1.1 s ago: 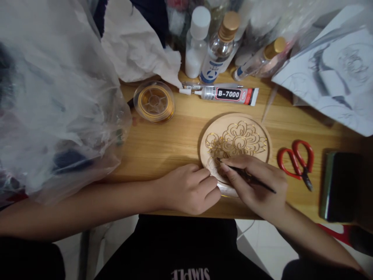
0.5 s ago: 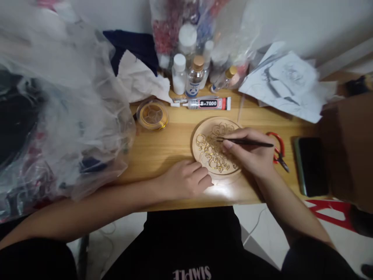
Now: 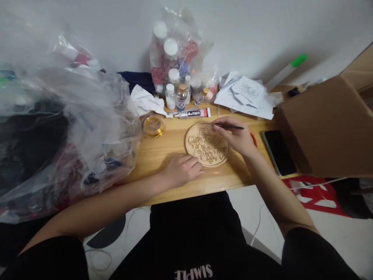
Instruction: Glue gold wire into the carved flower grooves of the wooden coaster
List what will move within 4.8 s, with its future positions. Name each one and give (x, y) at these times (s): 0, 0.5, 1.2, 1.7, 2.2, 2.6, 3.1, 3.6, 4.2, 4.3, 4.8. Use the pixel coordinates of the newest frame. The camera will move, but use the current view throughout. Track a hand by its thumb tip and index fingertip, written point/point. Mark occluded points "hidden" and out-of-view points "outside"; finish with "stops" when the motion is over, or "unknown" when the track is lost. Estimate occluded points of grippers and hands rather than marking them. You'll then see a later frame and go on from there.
black tweezers: (228, 126) (234, 134) (236, 153) (222, 156) (216, 150) (207, 155) (210, 152) (242, 142) (217, 153) (210, 154) (205, 154)
round carved wooden coaster: (207, 145) (207, 145) (204, 154) stops
left hand: (205, 170)/(195, 170) (197, 157)/(191, 163) (185, 150)/(182, 154) (187, 158)/(180, 163) (188, 165)/(179, 169) (189, 165)/(180, 168) (188, 163)/(178, 168) (180, 149)/(172, 161) (188, 162)/(179, 168) stops
right hand: (214, 129)/(212, 125) (222, 131)/(221, 129) (225, 151)/(223, 146) (209, 155)/(206, 147) (201, 151)/(199, 143) (196, 156)/(191, 150) (199, 152)/(196, 147) (226, 139)/(228, 133) (203, 152)/(200, 147) (198, 155)/(194, 150) (194, 155)/(190, 152)

